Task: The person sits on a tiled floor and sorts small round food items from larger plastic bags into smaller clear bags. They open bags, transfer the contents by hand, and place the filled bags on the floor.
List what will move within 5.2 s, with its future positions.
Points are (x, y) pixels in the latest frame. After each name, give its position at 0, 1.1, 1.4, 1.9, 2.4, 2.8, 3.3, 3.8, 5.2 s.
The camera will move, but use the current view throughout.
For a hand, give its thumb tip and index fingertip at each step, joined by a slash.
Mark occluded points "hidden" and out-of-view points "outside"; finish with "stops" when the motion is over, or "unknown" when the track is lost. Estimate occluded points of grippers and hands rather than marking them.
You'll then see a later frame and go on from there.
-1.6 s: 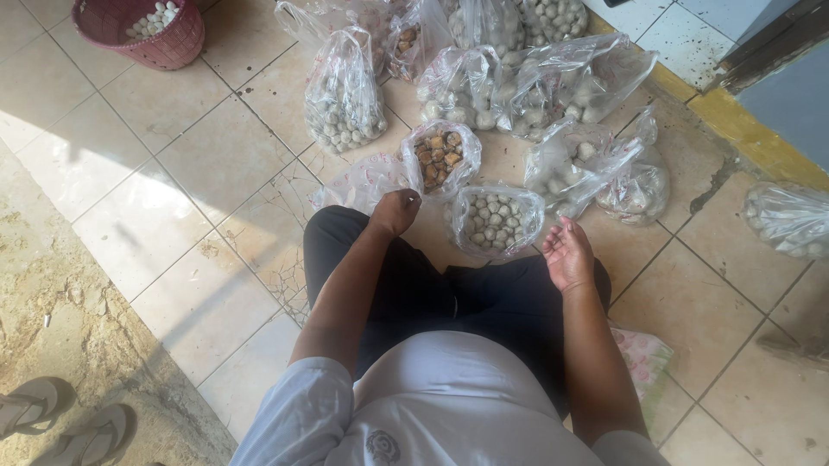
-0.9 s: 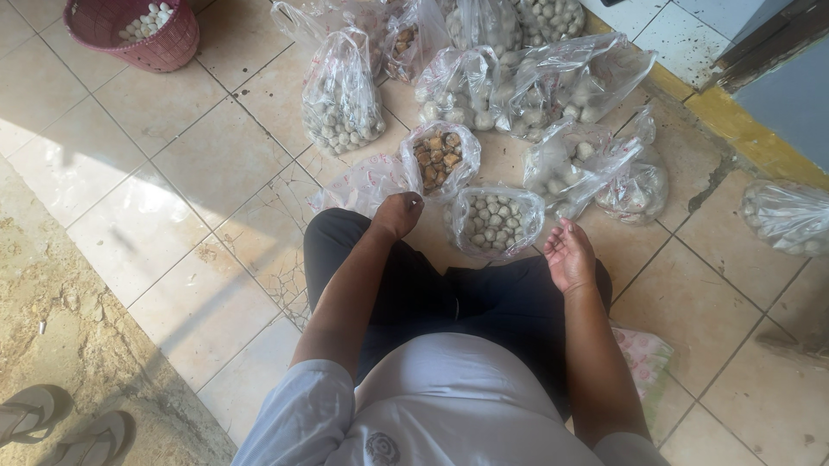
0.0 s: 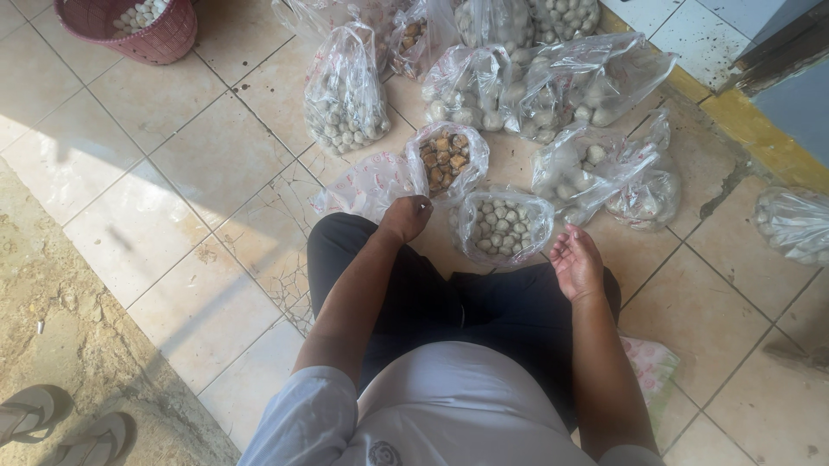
left hand: (429, 208)/(428, 206) (428, 212)/(426, 210) (426, 211)/(423, 209) (428, 212)/(425, 209) (433, 209)/(430, 206) (455, 231)/(444, 216) (456, 232)/(447, 218) (459, 234)/(452, 219) (460, 236)/(453, 223)

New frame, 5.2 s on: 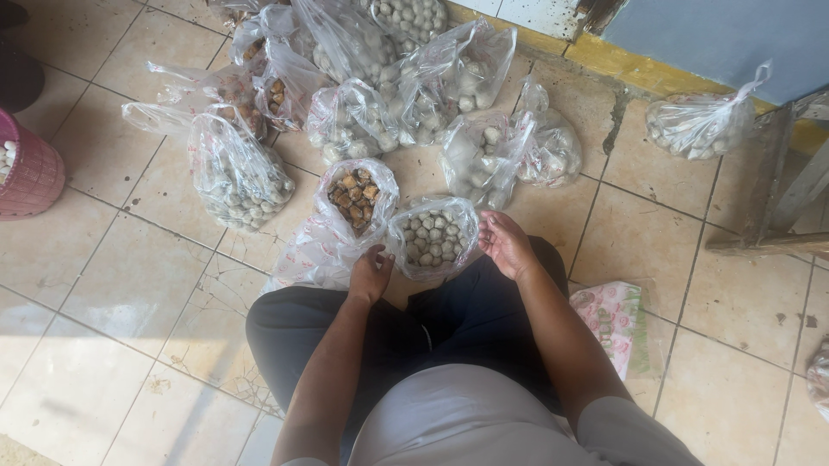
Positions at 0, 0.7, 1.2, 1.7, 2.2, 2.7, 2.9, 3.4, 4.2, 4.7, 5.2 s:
left hand: (391, 257)/(382, 246) (391, 256)/(382, 247) (392, 256)/(382, 246) (394, 256)/(385, 245) (394, 256)/(384, 246) (402, 260)/(367, 245) (402, 261)/(368, 256) (381, 253)/(379, 262) (386, 250)/(372, 253) (355, 269)/(361, 257) (348, 264)/(356, 257)
right hand: (492, 219)/(485, 214) (492, 218)/(484, 215) (491, 218)/(483, 214) (492, 219)/(485, 214) (491, 219)/(485, 215) (469, 232)/(471, 222) (443, 240)/(448, 223) (480, 218)/(480, 209) (475, 239)/(471, 228) (493, 215)/(480, 215) (490, 217)/(480, 216)

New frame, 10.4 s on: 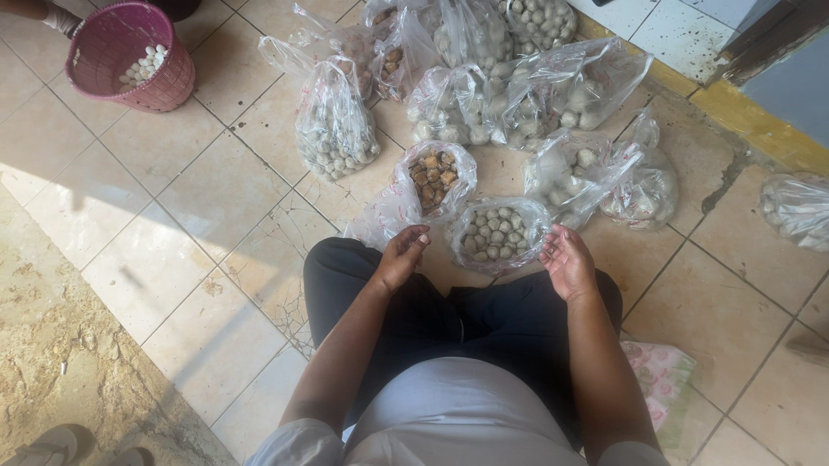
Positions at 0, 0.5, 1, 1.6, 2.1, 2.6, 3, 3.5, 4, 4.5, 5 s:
left hand: (426, 238)/(429, 229) (428, 234)/(434, 231) (451, 242)/(455, 237) (462, 246)/(466, 239) (441, 249)/(443, 242) (447, 252)/(449, 239) (447, 250)/(449, 239) (446, 252)/(448, 241) stops

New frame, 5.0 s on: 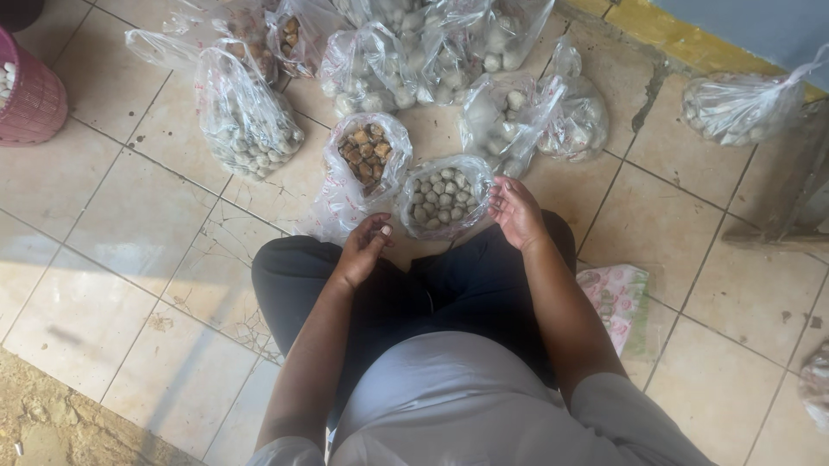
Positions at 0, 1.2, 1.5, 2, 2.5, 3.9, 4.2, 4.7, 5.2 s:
flat pink and green pack of plastic bags: (614, 306) (614, 306) (614, 306) (614, 306) (614, 306) (614, 306) (614, 306) (666, 331) (623, 324)
left hand: (389, 231)/(390, 217) (417, 217)/(381, 201) (408, 224)/(391, 214) (400, 222)/(402, 222) (407, 217)/(404, 219) (402, 235)/(395, 231) (398, 237)/(390, 234) (396, 235)/(387, 234) (391, 227)/(385, 226)
right hand: (508, 185)/(498, 180) (448, 223)/(449, 206) (466, 203)/(469, 187) (497, 190)/(524, 175) (638, 160)/(659, 149) (643, 216)/(687, 202) (709, 249)/(763, 233) (610, 364)/(649, 354) (593, 339)/(625, 331)

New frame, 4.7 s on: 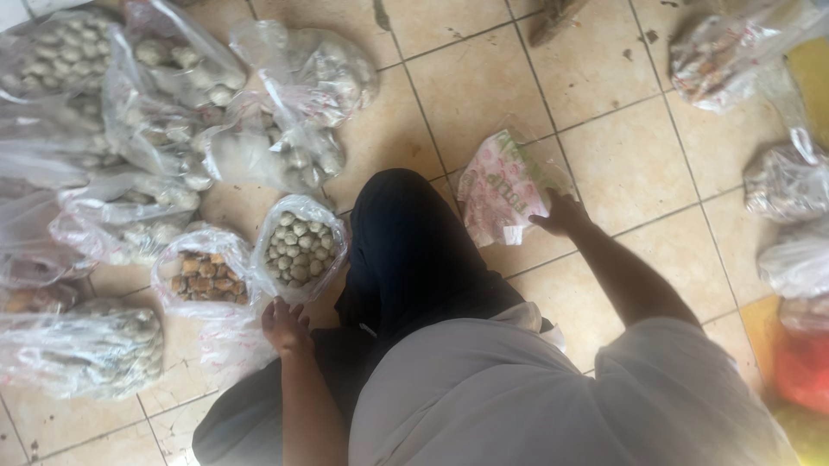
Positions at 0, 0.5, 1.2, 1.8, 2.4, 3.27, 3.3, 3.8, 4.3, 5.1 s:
flat pink and green pack of plastic bags: (512, 188) (487, 203) (490, 238) (490, 238) (490, 238) (490, 238) (490, 238) (490, 238) (490, 238) hidden
left hand: (276, 299)/(274, 301) (262, 300)/(262, 300) (252, 301)/(253, 295) (268, 317)/(266, 311) (272, 298)/(269, 293) (271, 298)/(263, 298) (271, 299)/(263, 299) (268, 296)/(261, 294) (275, 299)/(269, 295) (268, 296)/(261, 294)
right hand: (526, 217)/(546, 180) (497, 214)/(513, 184) (400, 142)/(406, 112) (483, 139)/(465, 138) (570, 180)/(580, 163) (338, 185)/(334, 157) (339, 182)/(336, 154) (340, 179)/(337, 155) stops

